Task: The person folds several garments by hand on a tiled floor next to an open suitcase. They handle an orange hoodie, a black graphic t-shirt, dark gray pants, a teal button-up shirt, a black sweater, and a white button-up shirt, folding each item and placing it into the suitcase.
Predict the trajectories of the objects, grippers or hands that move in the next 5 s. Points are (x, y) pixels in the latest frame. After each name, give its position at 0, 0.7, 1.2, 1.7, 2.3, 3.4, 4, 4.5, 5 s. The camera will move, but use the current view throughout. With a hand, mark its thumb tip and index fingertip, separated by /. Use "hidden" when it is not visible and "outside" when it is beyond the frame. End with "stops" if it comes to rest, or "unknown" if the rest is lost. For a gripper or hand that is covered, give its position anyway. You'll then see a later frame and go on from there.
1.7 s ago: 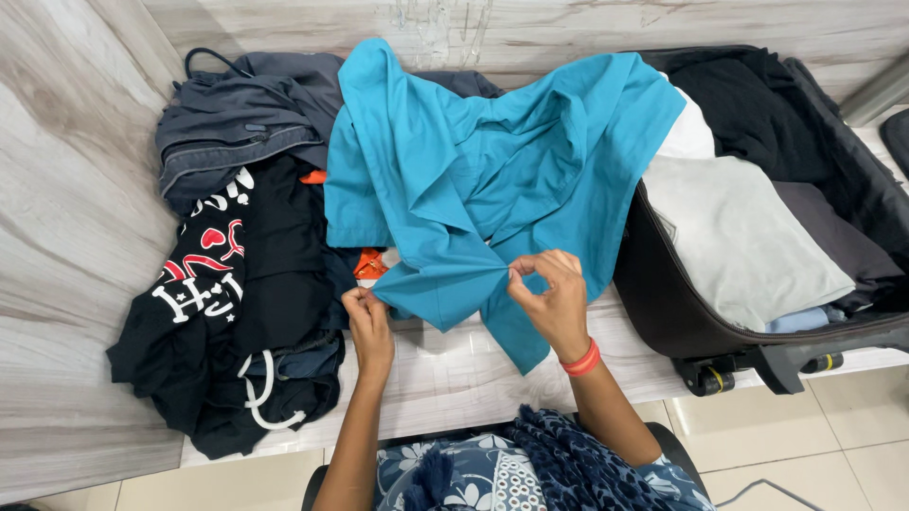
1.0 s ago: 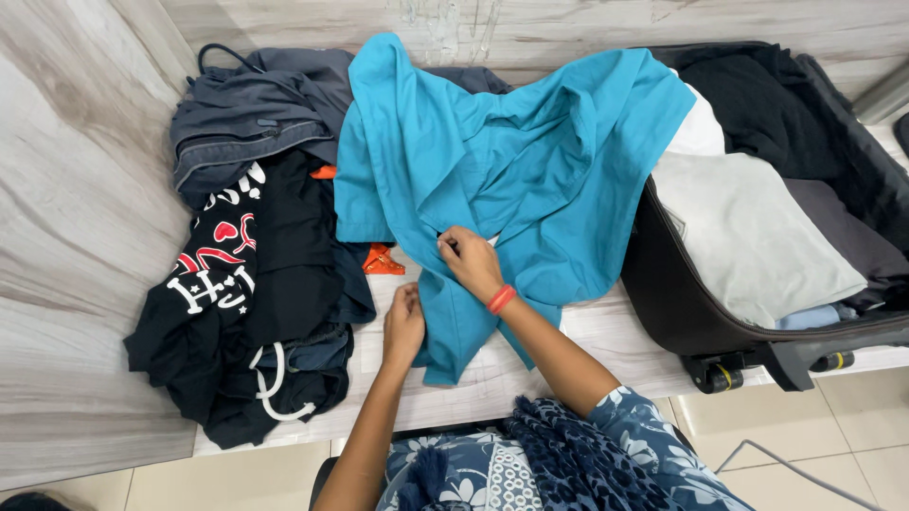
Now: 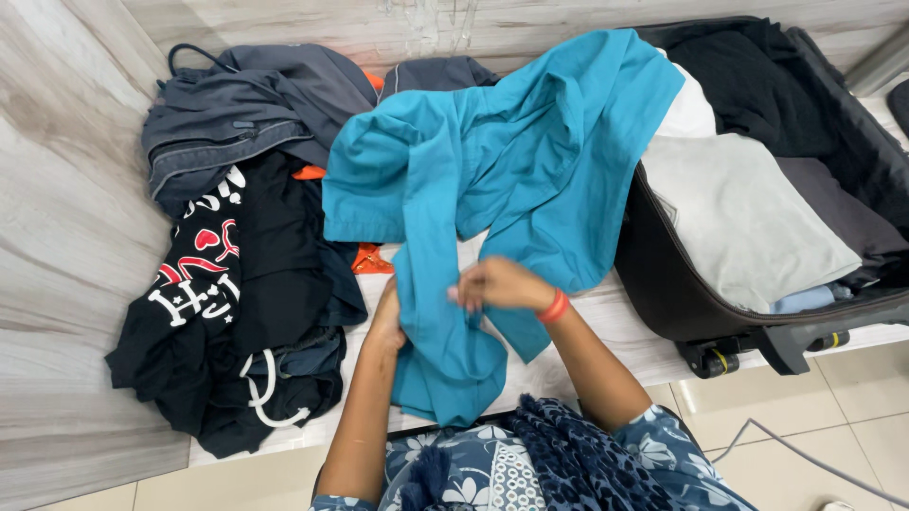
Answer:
teal pants: (476, 185) (516, 201) (530, 255) (515, 251) (492, 212) (441, 218) (447, 219) (441, 228) (436, 230)
left hand: (413, 273)/(428, 267) (407, 197)/(432, 197) (465, 314)/(503, 284) (452, 299)/(462, 274) (261, 186)/(267, 188) (411, 230)/(419, 221) (409, 239)/(434, 245) (413, 241)/(436, 238) (387, 211)/(398, 200)
right hand: (452, 292)/(463, 304) (454, 203)/(465, 182) (488, 217)/(497, 215) (582, 163)/(571, 172) (775, 151)/(737, 151) (500, 231)/(510, 200) (495, 230)/(494, 232) (472, 246)/(471, 243) (507, 207)/(505, 209)

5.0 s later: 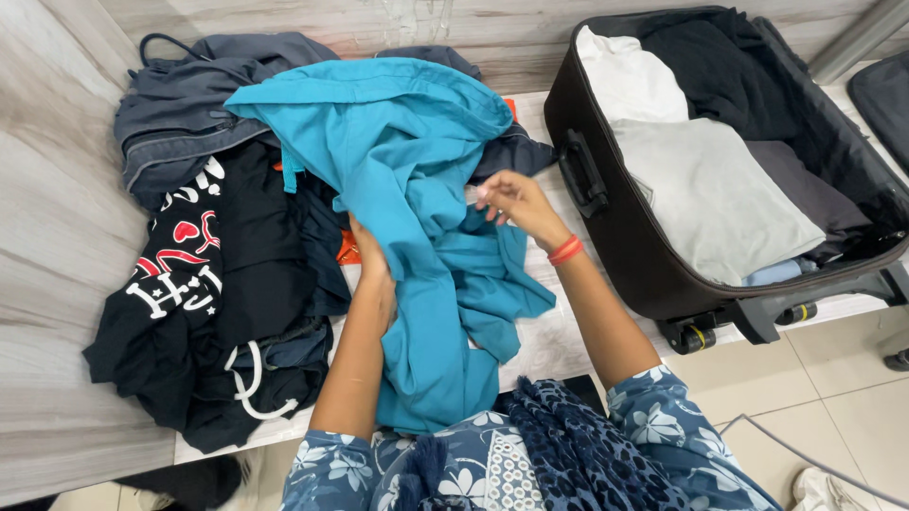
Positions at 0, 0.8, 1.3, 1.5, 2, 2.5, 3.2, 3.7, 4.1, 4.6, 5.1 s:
teal pants: (415, 220) (408, 222) (423, 218) (423, 215) (424, 213) (410, 215) (427, 203) (529, 188) (383, 230) (383, 250) (169, 176)
left hand: (364, 203)/(375, 192) (363, 173)/(380, 159) (439, 236)/(430, 232) (407, 222)/(411, 222) (420, 223)/(432, 217) (374, 195)/(383, 187) (453, 211)/(455, 191) (439, 250)/(441, 225) (224, 301)/(138, 313) (348, 288)/(328, 218) outside
right hand: (484, 193)/(481, 195) (461, 231)/(454, 226) (455, 240)/(462, 230) (466, 228)/(465, 216) (469, 217)/(463, 206) (460, 292)/(454, 275) (412, 325)/(428, 271) (605, 181)/(667, 167) (494, 208)/(512, 136) (483, 292)/(456, 215) (336, 2)/outside

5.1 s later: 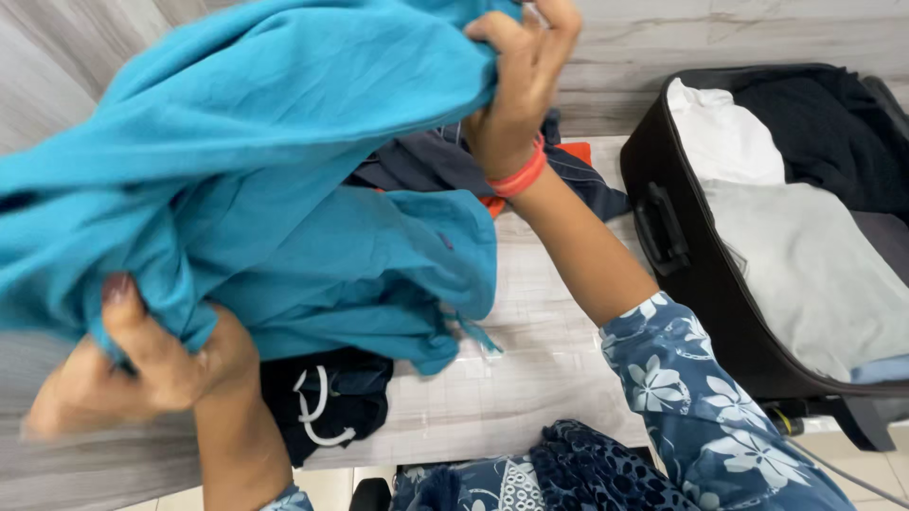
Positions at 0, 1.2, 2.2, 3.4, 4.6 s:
teal pants: (256, 185) (311, 250) (264, 245) stops
black sweatpants: (824, 139) (824, 139) (824, 139) (829, 116) (532, 287)
left hand: (139, 279)/(118, 277) (325, 216)/(289, 172) (562, 237)/(542, 177) (813, 256)/(790, 198) (518, 358)/(508, 315)
right hand: (454, 56)/(472, 34) (359, 309)/(342, 267) (604, 163)/(610, 153) (883, 156)/(878, 159) (609, 284)/(600, 260)

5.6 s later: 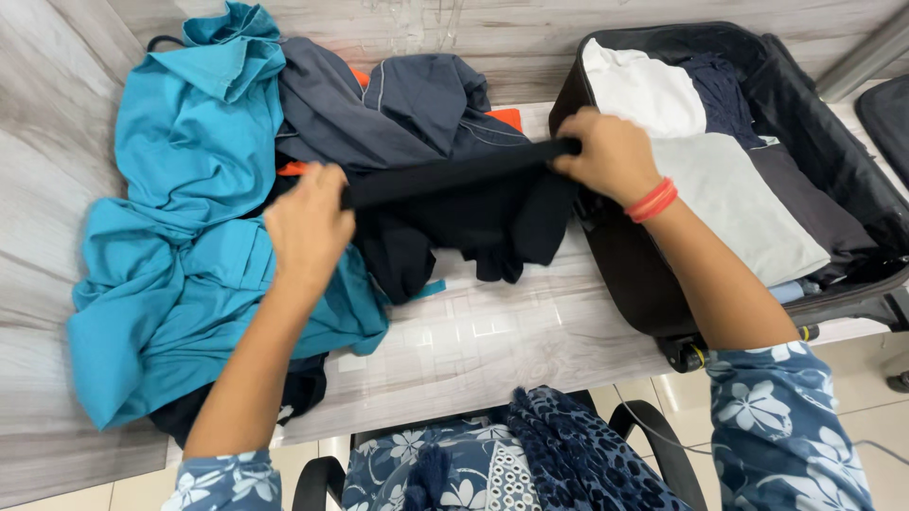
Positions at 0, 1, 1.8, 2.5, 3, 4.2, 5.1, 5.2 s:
black sweatpants: (462, 206) (426, 256) (466, 193) (446, 183) (459, 230) (449, 256) stops
left hand: (336, 197)/(336, 184) (409, 340)/(419, 307) (267, 185)/(289, 175) (313, 119)/(261, 102) (409, 257)/(411, 258) (406, 269)/(419, 269) (436, 255)/(445, 253) (426, 246)/(434, 241)
right hand: (555, 163)/(562, 142) (422, 279)/(435, 238) (692, 112)/(701, 82) (516, 174)/(566, 102) (508, 252)/(500, 236) (449, 258)/(457, 232) (450, 234)/(440, 225) (461, 242)/(470, 220)

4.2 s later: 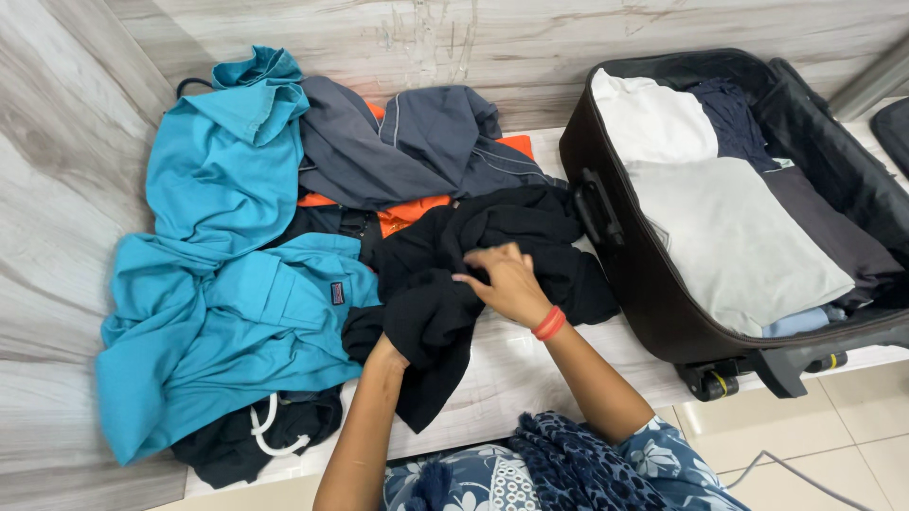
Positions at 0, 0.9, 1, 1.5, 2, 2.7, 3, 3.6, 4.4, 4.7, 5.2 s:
black sweatpants: (462, 284) (466, 288) (465, 288) (464, 292) (457, 292) (505, 260) (579, 249) (430, 278) (412, 307) (376, 285) (606, 294)
left hand: (419, 295)/(433, 294) (449, 281)/(458, 278) (439, 272)/(447, 267) (430, 284)/(429, 273) (362, 276)/(366, 260) (331, 241)/(344, 246) (437, 283)/(435, 274) (432, 274)/(421, 227) (436, 263)/(414, 200) (348, 279)/(326, 219) (372, 401)/(383, 338)
right hand: (461, 285)/(469, 259) (462, 264)/(452, 255) (473, 270)/(481, 249) (476, 278)/(469, 268) (575, 229)/(560, 235) (685, 181)/(690, 153) (804, 104)/(799, 88) (486, 270)/(481, 246) (465, 407)/(431, 367) (481, 303)/(480, 289) (813, 213)/(797, 178)

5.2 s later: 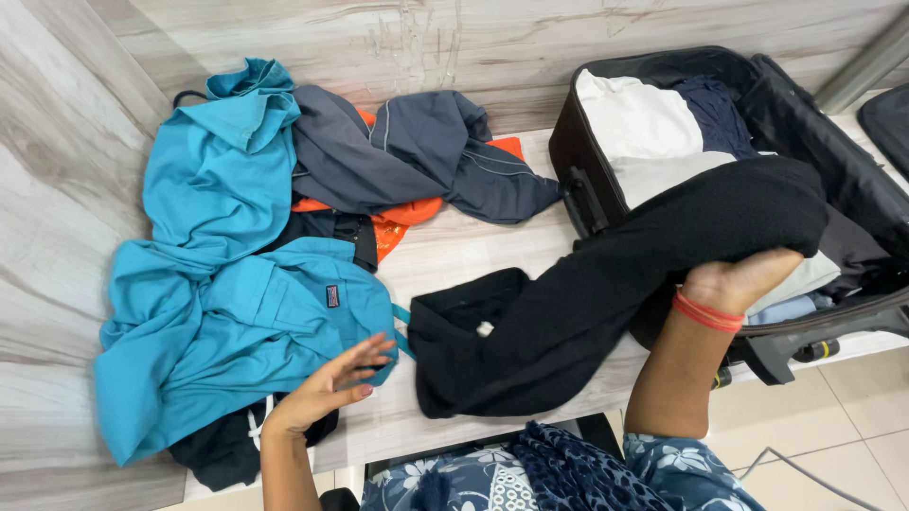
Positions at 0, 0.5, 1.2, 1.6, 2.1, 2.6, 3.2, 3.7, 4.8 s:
black sweatpants: (596, 291) (574, 227) (430, 125) (435, 147) (421, 134) stops
white garment: (638, 118) (638, 118) (638, 118) (638, 118) (638, 118) (649, 109) (724, 22) outside (489, 229)
left hand: (366, 400)/(376, 338) (513, 307)/(507, 275) (402, 129)/(385, 101) (402, 170)/(380, 143) (520, 147)/(514, 145) (641, 177)/(651, 136) (672, 109)/(665, 48) (571, 76)/(569, 37) (426, 225)/(458, 213)
right hand: (792, 205)/(775, 171) (665, 157)/(626, 129) (481, 177)/(496, 145) (475, 196)/(488, 165) (590, 108)/(590, 107) (672, 136)/(697, 140) (701, 43)/(690, 47) (650, 123)/(694, 94) (518, 290)/(515, 276)

